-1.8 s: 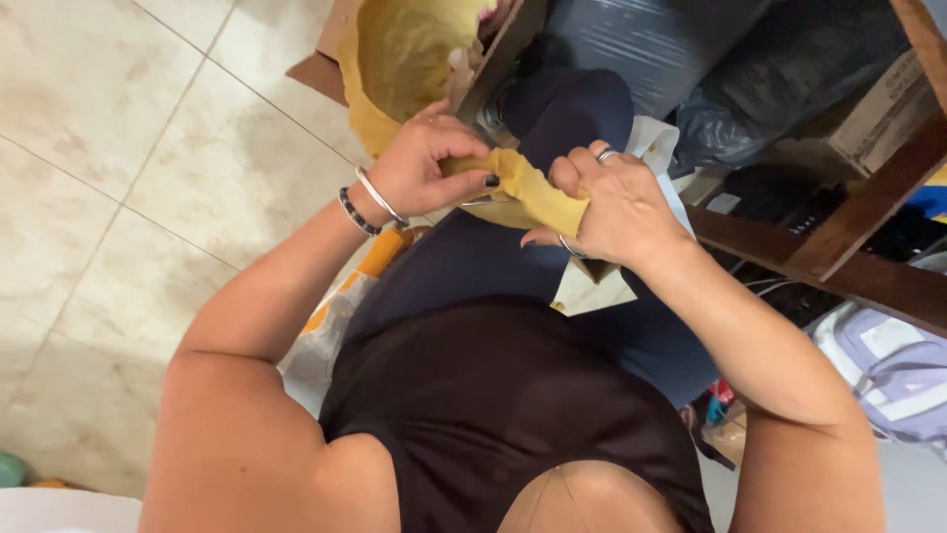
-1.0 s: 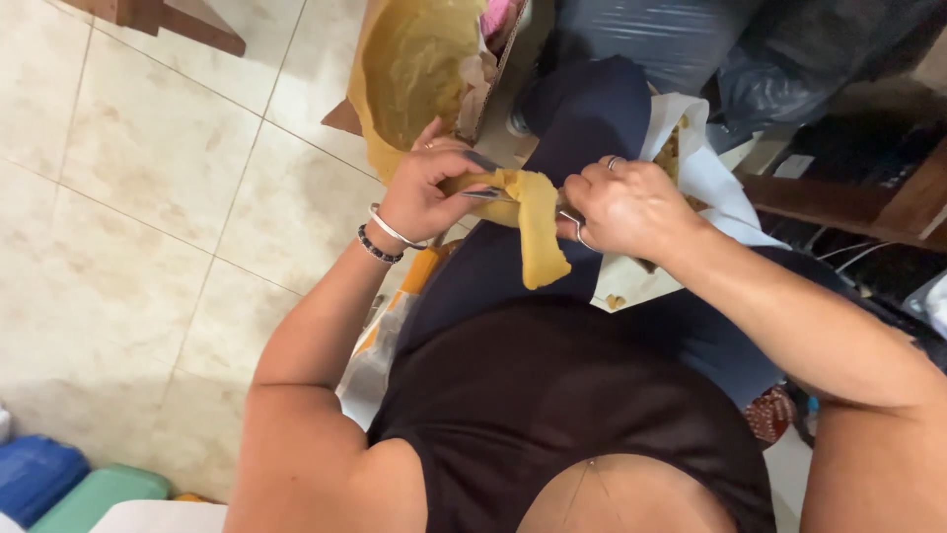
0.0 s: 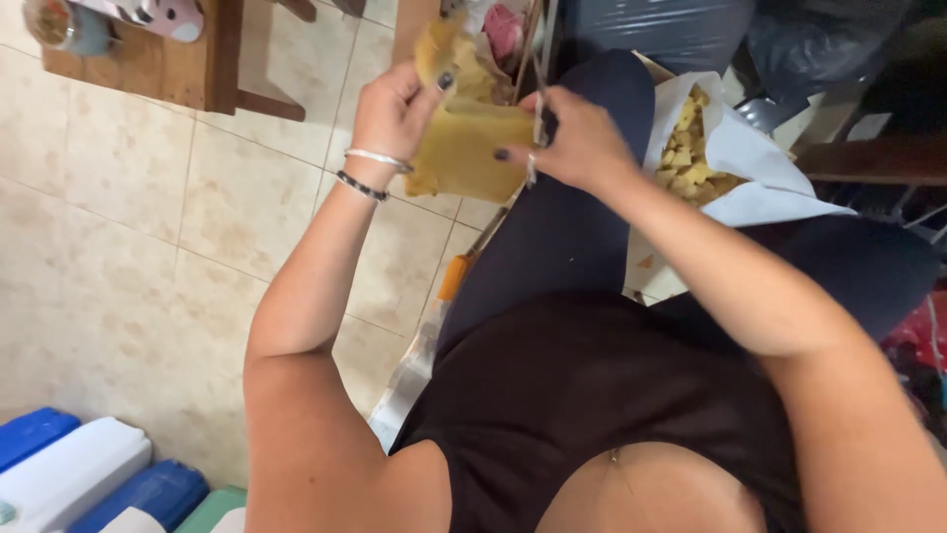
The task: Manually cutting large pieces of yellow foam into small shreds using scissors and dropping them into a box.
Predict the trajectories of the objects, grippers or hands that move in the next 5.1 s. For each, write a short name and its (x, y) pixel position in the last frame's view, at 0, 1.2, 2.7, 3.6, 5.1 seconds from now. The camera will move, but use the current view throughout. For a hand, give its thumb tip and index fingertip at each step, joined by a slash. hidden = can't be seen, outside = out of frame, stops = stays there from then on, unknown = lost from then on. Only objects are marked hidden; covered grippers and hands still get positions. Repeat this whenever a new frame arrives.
metal scissors: (539, 118) (459, 96) (524, 74) (816, 113) (709, 222)
large yellow foam sheet: (466, 154) (407, 131) (445, 138) (613, 157) (613, 157)
yellow foam strip: (435, 53) (295, 28) (205, 82) (521, 174) (654, 193)
left hand: (444, 83)/(443, 87) (311, 32)/(322, 45) (224, 70)/(213, 66) (520, 186)/(525, 160) (664, 184)/(648, 185)
right hand: (499, 155)/(523, 112) (440, 131)/(446, 125) (504, 94)/(511, 82) (793, 96)/(765, 128) (696, 231)/(679, 263)

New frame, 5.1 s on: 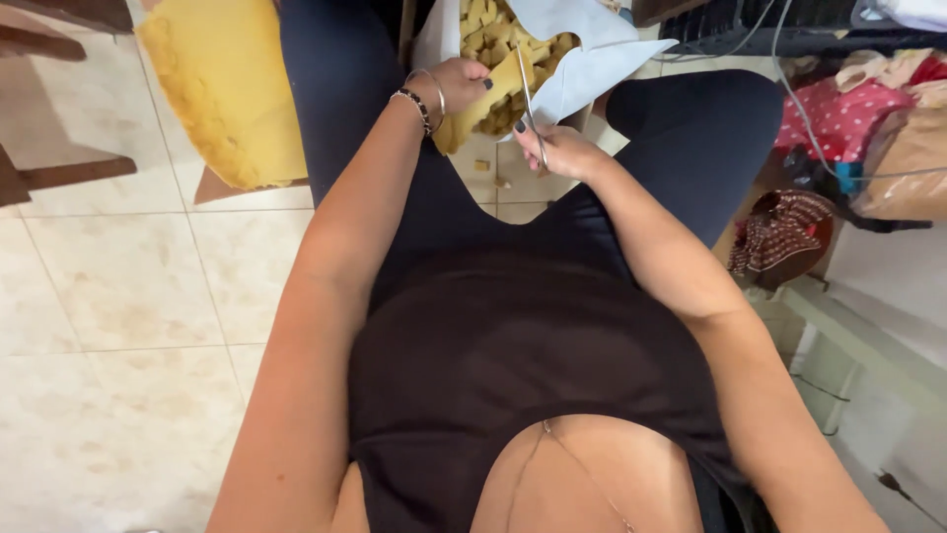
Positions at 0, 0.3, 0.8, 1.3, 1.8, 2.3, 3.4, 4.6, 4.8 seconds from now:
yellow foam strip: (482, 98) (489, 77) (489, 76) (480, 60) (481, 71) stops
left hand: (488, 84)/(472, 92) (484, 116)/(470, 63) (469, 95)/(483, 64) (470, 64)/(478, 57) (467, 64)/(482, 48) (478, 73)/(483, 56) (483, 90)/(471, 60) (485, 74)/(482, 57) (475, 78)/(483, 58)

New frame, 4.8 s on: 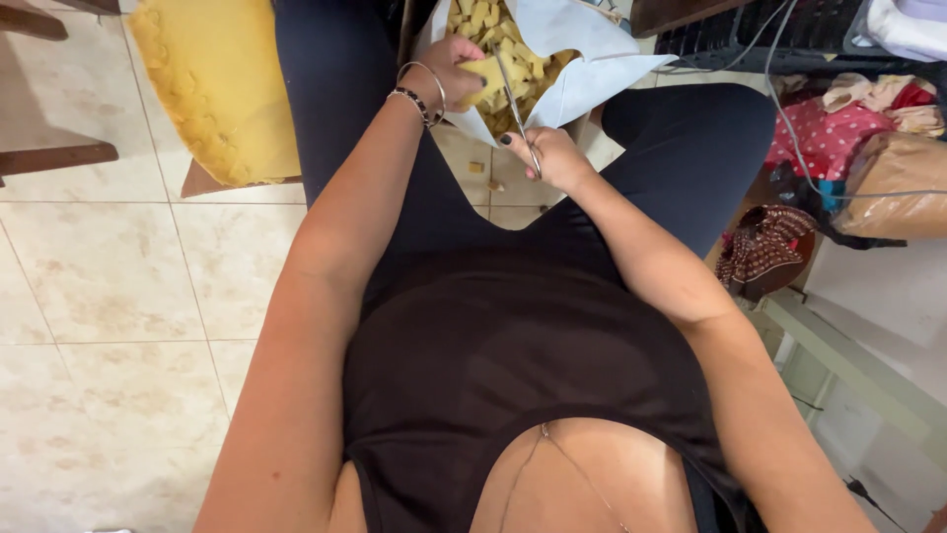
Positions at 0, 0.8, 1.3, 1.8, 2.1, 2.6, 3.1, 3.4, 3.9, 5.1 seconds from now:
yellow foam strip: (481, 78) (477, 69) (475, 67) (476, 71) (469, 62) (474, 77) (463, 63) hidden hidden hidden
left hand: (477, 81)/(485, 61) (475, 72)/(475, 45) (476, 74)/(477, 56) (484, 90)/(477, 67) (466, 77)/(487, 54) (486, 92)/(482, 79) (471, 72)/(474, 53) (472, 89)/(471, 71) (471, 78)/(474, 51) (451, 55)/(465, 58)
right hand: (501, 136)/(527, 165) (513, 125)/(521, 169) (501, 133)/(524, 165) (496, 141)/(518, 175) (506, 127)/(523, 168) (496, 146)/(529, 156) (502, 134)/(524, 166) (496, 148)/(521, 161) (499, 148)/(512, 148) (498, 136)/(527, 167)

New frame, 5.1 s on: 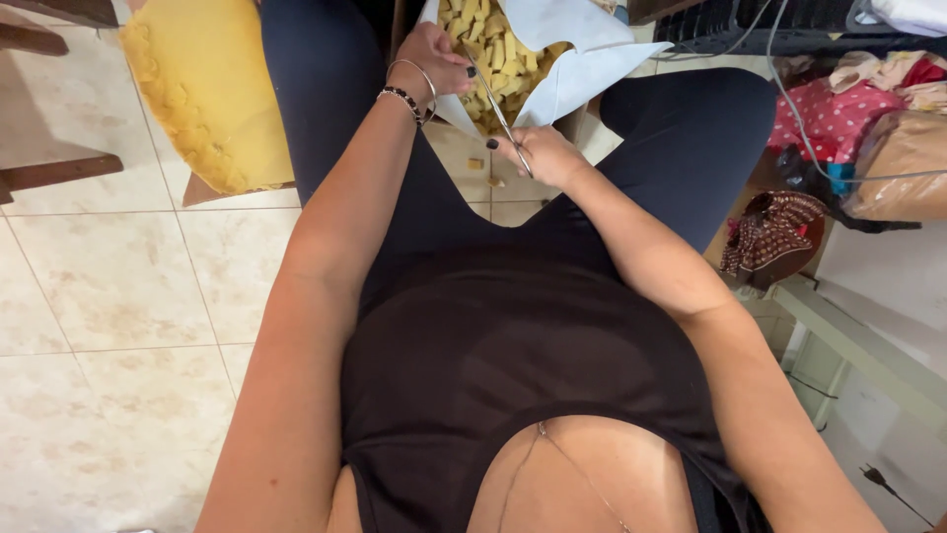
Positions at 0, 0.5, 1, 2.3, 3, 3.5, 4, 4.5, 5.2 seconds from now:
metal scissors: (499, 113) (563, 93) (578, 30) outside (606, 24) (496, 46) (384, 112) (357, 150) (358, 150)
large yellow foam sheet: (207, 95) (207, 95) (207, 95) (207, 95) (207, 95) (207, 95) (221, 150) (240, 188) (263, 169)
left hand: (443, 57)/(457, 59) (460, 45)/(478, 42) (491, 90)/(516, 43) (540, 98)/(555, 78) (303, 17)/outside (143, 22)/(132, 55) (176, 175)/(140, 134) (209, 229)/(149, 172) (229, 195)/(190, 166)
right hand: (490, 139)/(521, 168) (538, 90)/(554, 96) (585, 39)/(587, 38) (591, 36)/(595, 34) (587, 29)/(616, 35) (494, 115)/(499, 112) (397, 164)/(416, 107) (393, 197)/(386, 118) (394, 193)/(411, 143)

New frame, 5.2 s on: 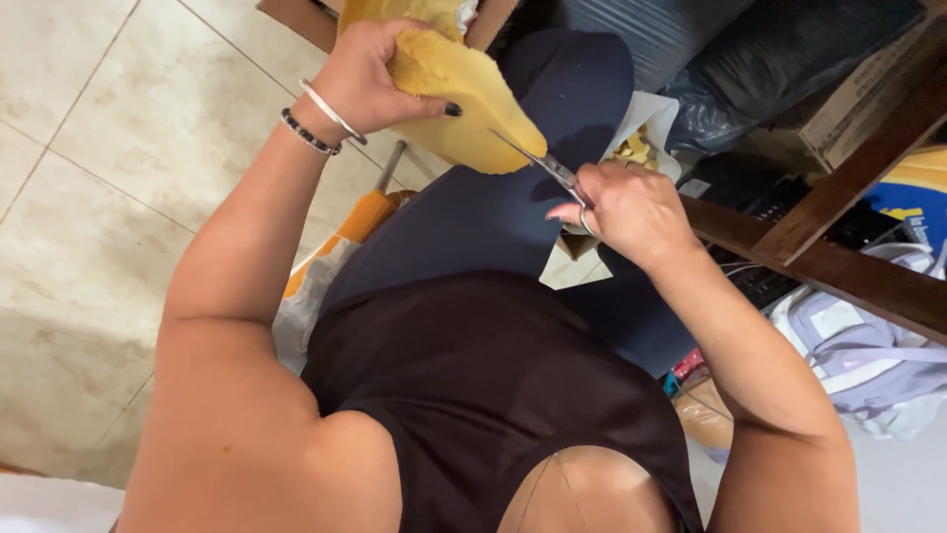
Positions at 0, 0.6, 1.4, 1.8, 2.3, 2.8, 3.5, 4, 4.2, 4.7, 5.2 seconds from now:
metal scissors: (553, 167) (554, 174) (551, 158) (558, 159) (553, 156) (552, 164) (533, 140) (544, 149) (552, 121) (657, 190) (708, 268)
large yellow foam sheet: (466, 107) (479, 119) (487, 118) (496, 119) (501, 121) (504, 134) (502, 145) (529, 143) (524, 128) (584, 107) (747, 178)
yellow foam strip: hidden hidden hidden hidden hidden (532, 116) (532, 142) (499, 171) (495, 101) outside outside
left hand: (451, 111)/(445, 58) (465, 118)/(457, 71) (471, 121)/(462, 67) (462, 123)/(468, 86) (472, 127)/(476, 58) (494, 114)/(452, 105) (492, 123)/(483, 107) (483, 121)/(489, 91) (500, 114)/(505, 46) outside outside
right hand: (552, 221)/(601, 201) (546, 209)/(600, 202) (535, 198)/(596, 183) (548, 205)/(601, 176) (544, 189)/(612, 170) (533, 203)/(595, 141) (539, 183)/(574, 150) (549, 201)/(590, 182) (543, 178)/(593, 154) (631, 217)/(643, 220) (699, 273)/(652, 286)

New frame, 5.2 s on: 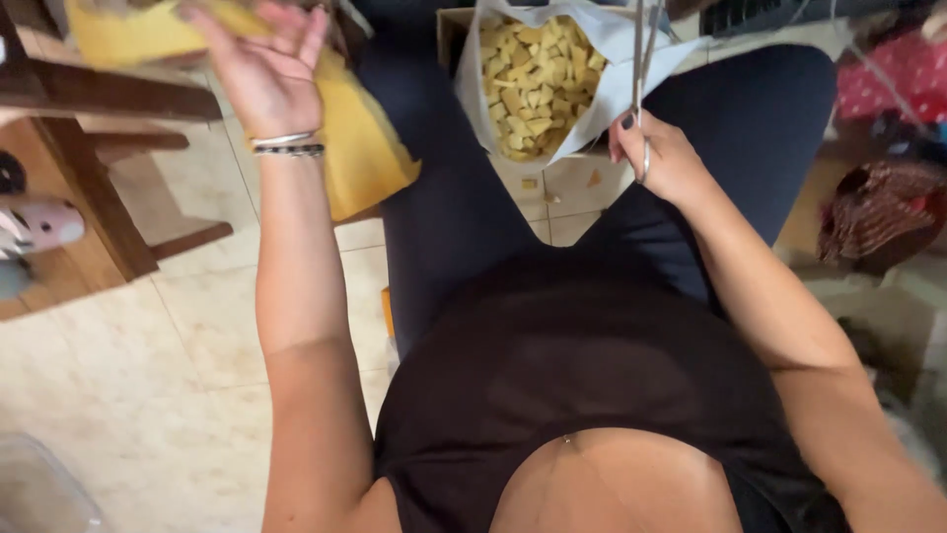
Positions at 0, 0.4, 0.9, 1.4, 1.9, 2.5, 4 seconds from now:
metal scissors: (639, 92) (637, 97) (596, 141) (557, 128) (559, 128) (551, 136) (551, 136)
yellow foam strip: (155, 30) (454, 41) (404, 140) (525, 118) (488, 99) (504, 109) (522, 112)
left hand: (183, 22)/outside (454, 94)/(441, 66) (389, 190)/(376, 160) (512, 163)/(506, 135) (454, 120)/(464, 92) (466, 108)/(485, 98) (493, 123)/(503, 117)
right hand: (620, 115)/(617, 158) (628, 116)/(610, 158) (580, 168)/(578, 154) (542, 142)/(556, 185) (552, 153)/(567, 194) (544, 160)/(560, 193) (543, 151)/(555, 193)

